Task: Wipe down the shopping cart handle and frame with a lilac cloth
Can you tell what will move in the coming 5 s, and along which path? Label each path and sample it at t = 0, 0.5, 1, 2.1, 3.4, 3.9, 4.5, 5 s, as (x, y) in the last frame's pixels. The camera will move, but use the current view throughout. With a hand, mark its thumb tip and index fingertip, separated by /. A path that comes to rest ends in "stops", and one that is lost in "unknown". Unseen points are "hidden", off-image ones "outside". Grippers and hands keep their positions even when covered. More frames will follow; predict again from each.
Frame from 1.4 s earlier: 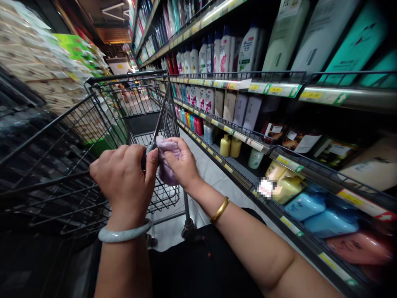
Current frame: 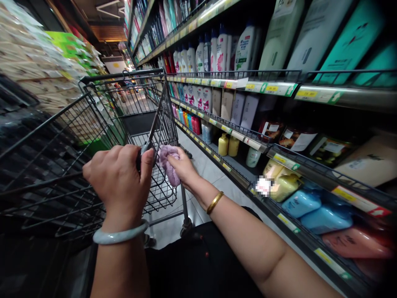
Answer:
lilac cloth: (169, 163) (171, 154) (161, 152) (158, 155) hidden (173, 157) (171, 162) (171, 164)
left hand: (151, 151)/(142, 158) (150, 153)/(146, 158) (148, 149)/(142, 159) (142, 151)/(144, 157) stops
right hand: (163, 152)/(166, 147) (161, 153)/(165, 139) (157, 154)/(162, 138) (153, 159)/(158, 141) unknown

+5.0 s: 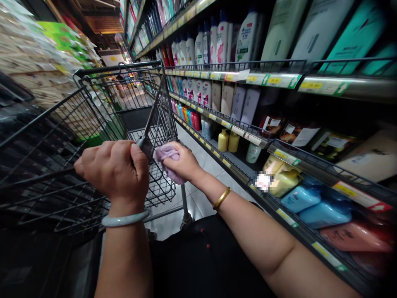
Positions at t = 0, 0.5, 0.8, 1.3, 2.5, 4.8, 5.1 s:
lilac cloth: (169, 159) (165, 156) (169, 160) (167, 154) (168, 156) (179, 153) (180, 142)
black wire shopping cart: (116, 131) (119, 130) (118, 130) (115, 132) (113, 138) (105, 140) (108, 137)
left hand: (137, 146)/(136, 150) (136, 147)/(136, 149) (136, 148)/(136, 149) (137, 147)/(138, 149) (114, 158)/(108, 168) (116, 149)/(116, 148) (117, 150)/(118, 147)
right hand: (160, 159)/(161, 150) (159, 153)/(164, 144) (164, 155)/(169, 147) (163, 152)/(169, 142) (162, 152)/(166, 145) (176, 143)/(180, 141) (177, 136)/(181, 131)

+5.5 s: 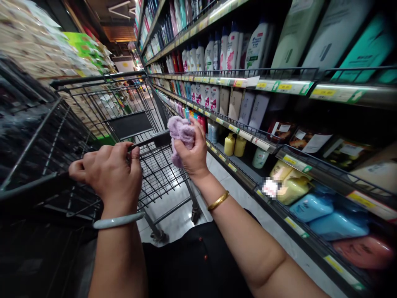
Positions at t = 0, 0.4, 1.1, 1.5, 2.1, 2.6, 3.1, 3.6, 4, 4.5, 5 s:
lilac cloth: (181, 136) (182, 134) (160, 145) (187, 139) (168, 159) (179, 153) (182, 152) (185, 153) (182, 157) (178, 162) (170, 182)
black wire shopping cart: (127, 137) (128, 138) (127, 138) (128, 137) (130, 137) (129, 137) (128, 137) (127, 137) (126, 138) (142, 136) (143, 136)
left hand: (136, 148)/(134, 148) (138, 148)/(133, 147) (144, 152)/(142, 144) (144, 149)/(141, 144) (144, 149)/(140, 145) (142, 150)/(138, 145) (142, 150)/(138, 144) (143, 148)/(139, 144) (143, 147)/(140, 144) (143, 149)/(138, 142) (147, 147)/(143, 142)
right hand: (172, 139)/(178, 129) (178, 136)/(180, 127) (159, 150)/(158, 138) (184, 143)/(184, 132) (173, 157)/(169, 150) (177, 155)/(174, 149) (181, 154)/(178, 148) (183, 155)/(180, 149) (182, 160)/(176, 154) (179, 163)/(172, 157) (173, 178)/(165, 177)

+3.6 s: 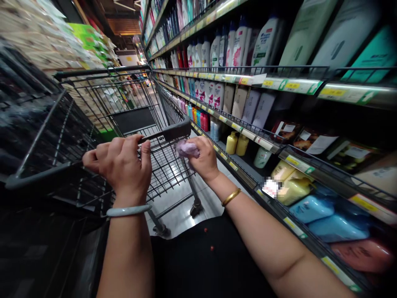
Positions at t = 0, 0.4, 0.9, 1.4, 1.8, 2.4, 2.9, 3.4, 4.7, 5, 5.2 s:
lilac cloth: (188, 149) (184, 153) (180, 158) (172, 178) (172, 178) (180, 169) (170, 182) (164, 195) (140, 142) (100, 164) (153, 133)
black wire shopping cart: (131, 131) (130, 131) (147, 130) (147, 130) (141, 131) (139, 131) (139, 131) (137, 132) (119, 140) (121, 142) (122, 143)
left hand: (147, 142)/(143, 139) (147, 141)/(144, 138) (147, 143)/(142, 136) (151, 141)/(147, 136) (147, 144)/(144, 136) (148, 142)/(144, 137) (147, 140)/(142, 138) (147, 140)/(142, 137) (101, 154)/(107, 158) unknown
right hand: (186, 151)/(183, 145) (185, 156)/(179, 150) (181, 159)/(174, 152) (175, 174)/(167, 172) (176, 173)/(168, 172) (184, 169)/(176, 167) (168, 181)/(167, 179) (163, 195)/(165, 191) (134, 149)/(128, 135) (111, 159)/(102, 146) (140, 137)/(138, 121)

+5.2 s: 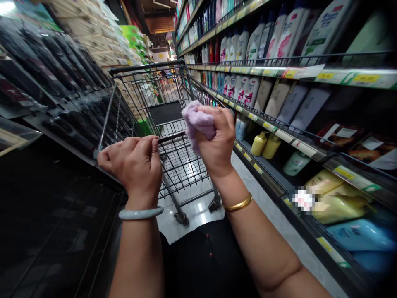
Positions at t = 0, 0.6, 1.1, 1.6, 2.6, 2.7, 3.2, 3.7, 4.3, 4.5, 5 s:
lilac cloth: (198, 123) (186, 129) (167, 137) (177, 148) (195, 151) (191, 155) (181, 175) (191, 164) (208, 145) (217, 140) (205, 149)
black wire shopping cart: (167, 131) (165, 131) (174, 113) (177, 123) stops
left hand: (155, 140)/(158, 140) (141, 140)/(148, 144) (161, 144)/(165, 149) (168, 143)/(171, 136) (169, 136)/(173, 133) (170, 136)/(173, 133) (171, 136)/(172, 133) (170, 135)/(173, 132) (171, 135)/(174, 132) (173, 136)/(176, 131) (174, 135)/(175, 131)
right hand: (186, 126)/(187, 111) (180, 133)/(177, 118) (171, 137)/(168, 123) (181, 146)/(179, 136) (198, 152)/(194, 145) (196, 156)/(190, 149) (185, 168)/(177, 169) (201, 158)/(192, 153) (211, 148)/(205, 140) (218, 143)/(217, 134) (209, 152)/(205, 141)

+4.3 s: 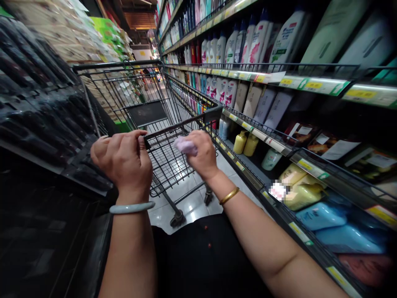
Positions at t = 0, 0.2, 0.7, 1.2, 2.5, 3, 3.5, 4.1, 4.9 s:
lilac cloth: (185, 146) (195, 141) (183, 150) (177, 159) (172, 169) (178, 174) (180, 172) (186, 164) (200, 160)
left hand: (142, 138)/(148, 134) (144, 139)/(149, 133) (146, 137)/(149, 133) (145, 137)/(150, 133) (147, 138)/(150, 132) (148, 137)/(151, 131) (149, 136)/(153, 130) (159, 137)/(163, 126) (154, 133)/(157, 130)
right hand: (188, 149)/(183, 141) (196, 144)/(194, 135) (188, 153)/(183, 142) (183, 159)/(175, 152) (179, 167)/(172, 161) (186, 170)/(179, 165) (191, 168)/(183, 163) (193, 166)/(188, 160) (205, 165)/(203, 160)

